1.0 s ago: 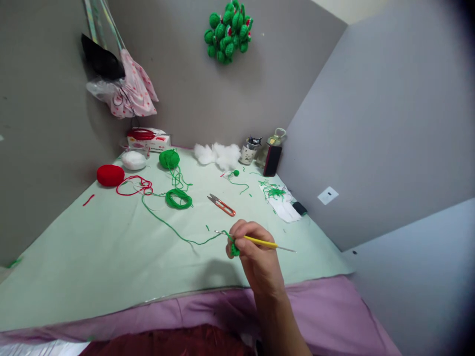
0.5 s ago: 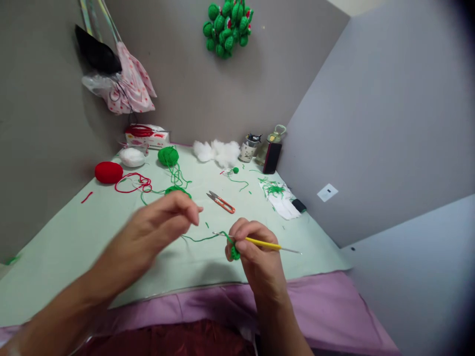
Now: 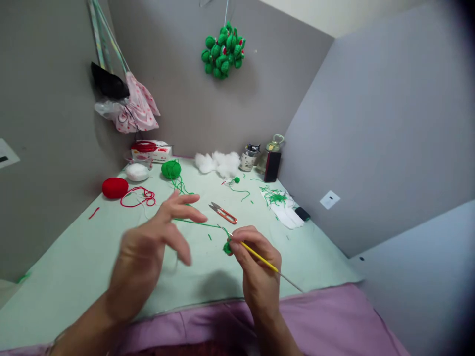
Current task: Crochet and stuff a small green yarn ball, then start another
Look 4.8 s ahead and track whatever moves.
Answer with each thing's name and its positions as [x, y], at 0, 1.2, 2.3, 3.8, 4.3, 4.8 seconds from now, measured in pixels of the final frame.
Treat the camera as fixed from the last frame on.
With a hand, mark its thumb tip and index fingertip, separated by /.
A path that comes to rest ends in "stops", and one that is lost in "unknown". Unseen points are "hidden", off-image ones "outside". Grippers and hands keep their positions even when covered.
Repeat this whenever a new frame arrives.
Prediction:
yellow-handled crochet hook: [260, 258] [250, 266] [259, 249] [259, 251] [262, 240] [269, 282]
right hand: [231, 242]/[232, 243] [223, 246]/[226, 247] [236, 246]/[230, 245] [234, 244]/[228, 242] [250, 238]/[237, 243] [238, 261]/[225, 258]

